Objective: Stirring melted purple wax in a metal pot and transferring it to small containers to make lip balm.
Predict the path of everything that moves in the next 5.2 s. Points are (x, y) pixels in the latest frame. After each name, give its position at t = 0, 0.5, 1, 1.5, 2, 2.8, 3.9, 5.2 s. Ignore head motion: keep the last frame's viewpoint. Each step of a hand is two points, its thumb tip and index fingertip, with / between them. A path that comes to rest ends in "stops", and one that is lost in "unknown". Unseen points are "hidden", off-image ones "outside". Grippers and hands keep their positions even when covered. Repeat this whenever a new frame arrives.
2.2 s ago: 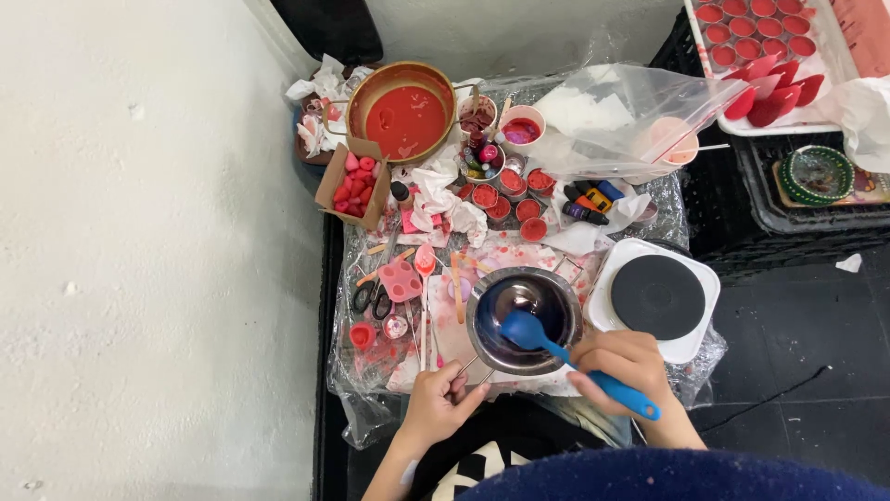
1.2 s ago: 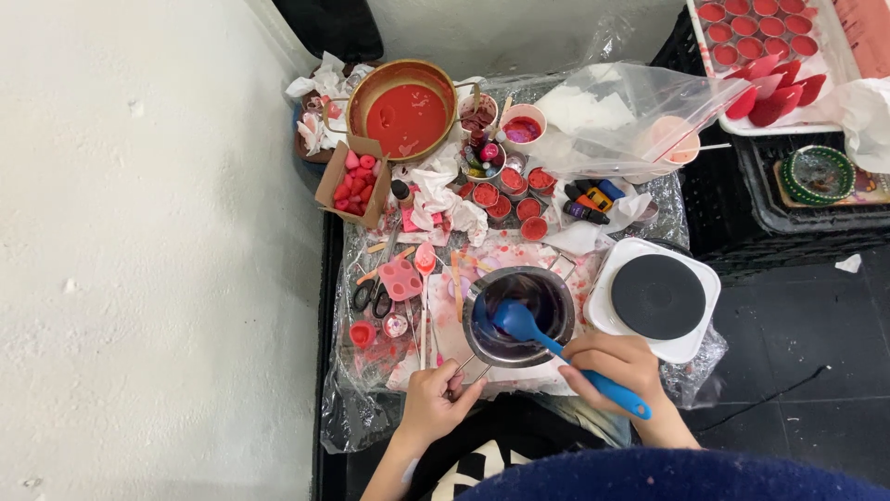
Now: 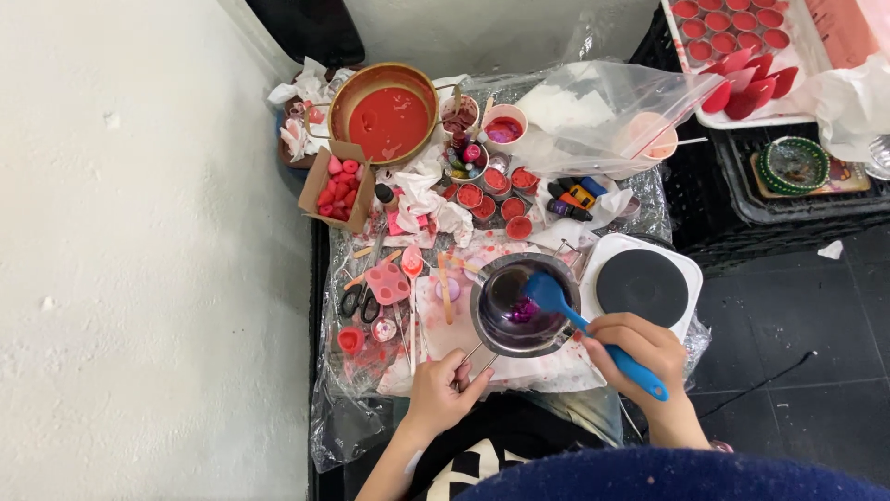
steel melting pot with wire handle: (526, 305) (521, 298) (526, 303) (531, 305) (533, 307) (537, 301) (631, 295) (642, 296)
blue silicone spatula: (592, 334) (591, 350) (573, 346) (578, 354) (592, 347) (612, 328) (713, 330) (695, 323)
left hand: (489, 373)/(457, 384) (489, 368)/(458, 380) (491, 375)/(459, 384) (496, 377)/(460, 385) (496, 379)/(460, 385) (501, 374)/(466, 382) (581, 366)/(554, 362) (594, 374)/(571, 360)
right hand: (585, 336)/(594, 337) (571, 368)/(600, 363) (557, 359)/(578, 353) (567, 356)/(584, 358) (588, 332)/(602, 351) (610, 335)/(625, 324) (706, 326)/(730, 323) (690, 330)/(714, 328)

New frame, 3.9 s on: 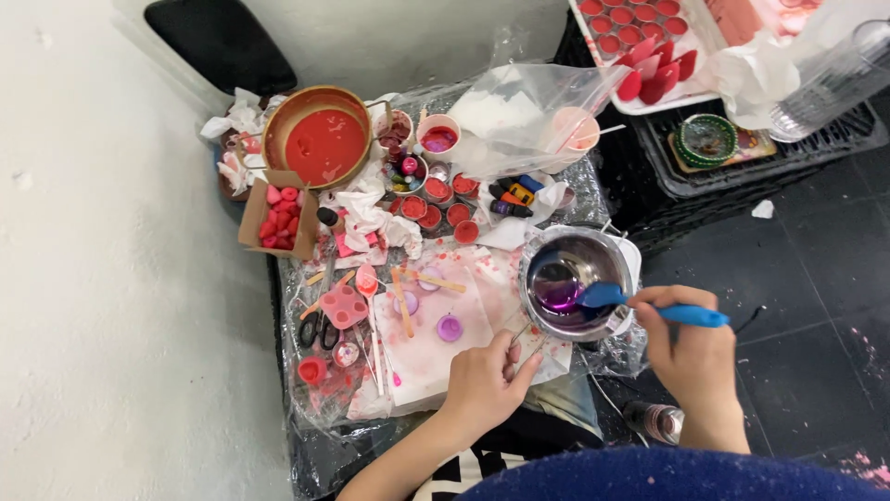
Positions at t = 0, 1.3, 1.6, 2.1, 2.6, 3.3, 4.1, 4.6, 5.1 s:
blue silicone spatula: (649, 306) (634, 302) (641, 306) (642, 287) (628, 276) (650, 301) (637, 308) (623, 325) (650, 309)
right hand: (644, 304)/(663, 297) (631, 309)/(650, 305) (636, 310)/(659, 306) (640, 290)/(657, 286) (628, 281)/(636, 274) (649, 315)/(650, 305) (630, 304)/(631, 303) (630, 304)/(618, 318) (674, 314)/(673, 306)

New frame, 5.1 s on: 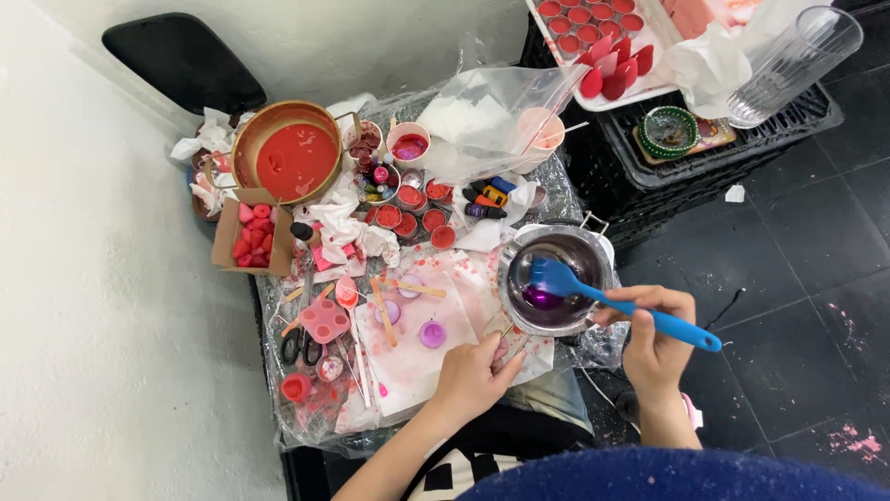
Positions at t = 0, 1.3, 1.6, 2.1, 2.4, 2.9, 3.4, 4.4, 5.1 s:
blue silicone spatula: (622, 305) (611, 294) (610, 293) (621, 296) (634, 297) stops
small purple lip balm container: (432, 334) (432, 334) (432, 334) (432, 334) (432, 334) (426, 344) (408, 346) (407, 354) (397, 352)
left hand: (522, 357)/(497, 361) (514, 355)/(485, 361) (517, 356)/(489, 361) (537, 355)/(516, 341) (424, 350)/(423, 324) (426, 364)/(416, 324) (400, 371)/(398, 332) (392, 374)/(387, 347) (390, 372)/(390, 340)
right hand: (644, 308)/(643, 300) (619, 285)/(616, 289) (622, 282)/(615, 287) (636, 279)/(630, 287) (657, 276)/(648, 291) (664, 273)/(653, 290) stops

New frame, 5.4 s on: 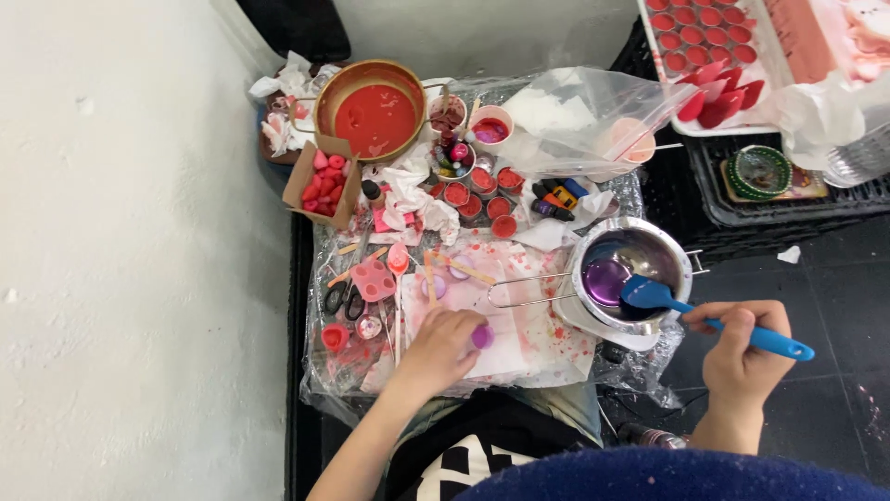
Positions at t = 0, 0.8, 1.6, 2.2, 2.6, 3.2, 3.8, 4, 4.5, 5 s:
blue silicone spatula: (712, 320) (694, 320) (682, 316) (691, 320) (657, 291) stops
small purple lip balm container: (481, 335) (485, 317) stops
clear zip bag of white wax pellets: (587, 122) (587, 122) (587, 122) (587, 122) (587, 122) (566, 136) (570, 115) (568, 108) (561, 127) (562, 136)
left hand: (476, 353)/(481, 321) (518, 339)/(508, 285) (524, 329)/(529, 287) (524, 336)/(525, 286) (520, 299)/(520, 248) (520, 161)/(521, 143) (539, 154)/(538, 139) (541, 149)/(537, 134) (504, 129)/(506, 120) (563, 112)/(555, 108)
right hand: (743, 305)/(728, 319) (741, 311)/(724, 312) (745, 318)/(745, 324) (779, 331)/(784, 333) (706, 305)/(714, 299) (639, 166)/(633, 154) (630, 159)/(626, 123) (623, 152)/(607, 113) (600, 144)/(587, 144) (576, 138)/(554, 129)

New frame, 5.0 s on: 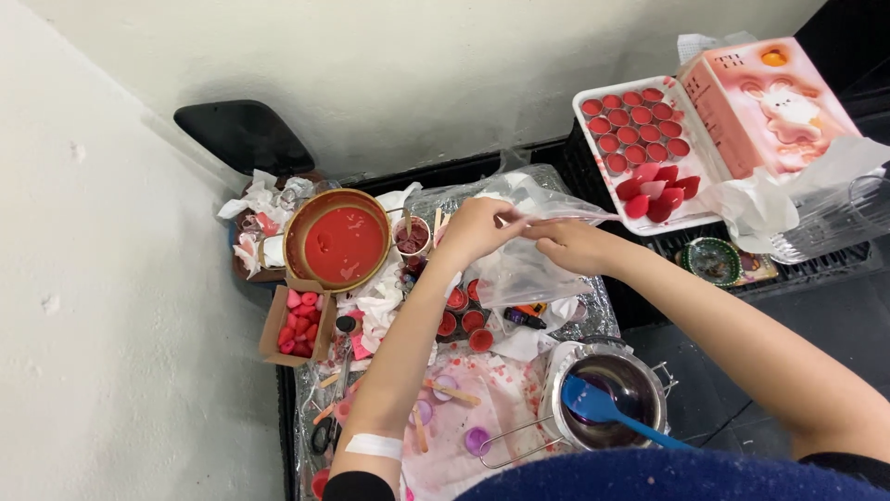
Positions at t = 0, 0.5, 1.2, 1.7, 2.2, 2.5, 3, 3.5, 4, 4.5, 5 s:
steel melting pot with wire handle: (608, 398) (608, 398) (608, 398) (608, 398) (608, 398) (608, 398) (608, 398) (608, 398) (605, 379) stops
blue silicone spatula: (634, 424) (634, 424) (634, 424) (634, 424) (634, 424) (634, 424) (634, 424) (634, 424) (652, 410) (649, 383) (665, 405)
clear zip bag of white wax pellets: (528, 244) (532, 244) (532, 245) (525, 241) (532, 226) (541, 228) stops
left hand: (526, 224)/(518, 216) (535, 232)/(530, 232) (527, 237)/(522, 236) (530, 236)/(521, 238) (537, 258)/(528, 237) (535, 296)/(526, 259) (547, 430)/(535, 376) (539, 427)/(538, 384) stops
right hand: (542, 244)/(520, 232) (494, 225)/(489, 219) (515, 241)/(529, 235) (533, 262)/(528, 259) (599, 353)/(588, 345) (605, 368)/(596, 362) (616, 374)/(610, 368) (624, 378)/(603, 356) (682, 454)/(683, 412) (671, 402)/(658, 386) (707, 435)/(670, 418)

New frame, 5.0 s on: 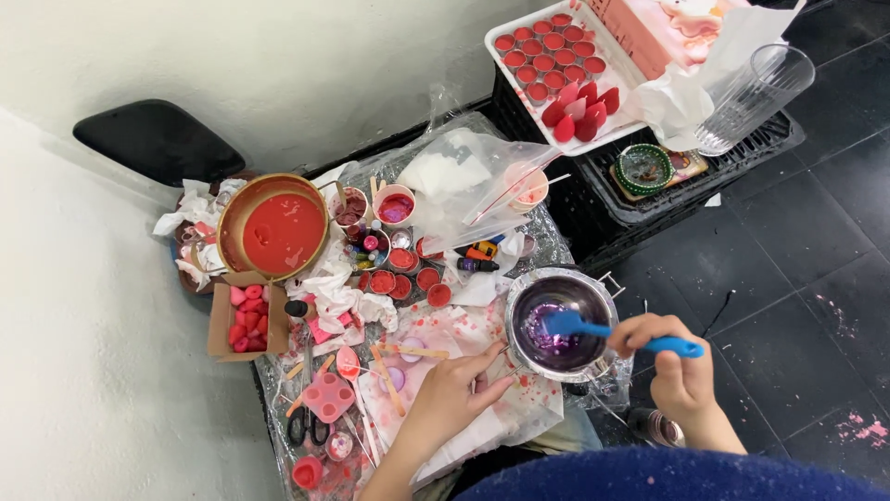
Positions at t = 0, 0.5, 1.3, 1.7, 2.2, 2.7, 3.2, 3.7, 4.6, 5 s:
right hand: (661, 351)/(629, 345) (653, 328)/(642, 353) (665, 323)/(649, 352) (641, 319)/(634, 345) (630, 324)/(627, 348) (630, 324)/(616, 343) (626, 320)/(615, 340) (625, 321)/(613, 342) (637, 306)/(619, 320) (643, 306)/(627, 328)

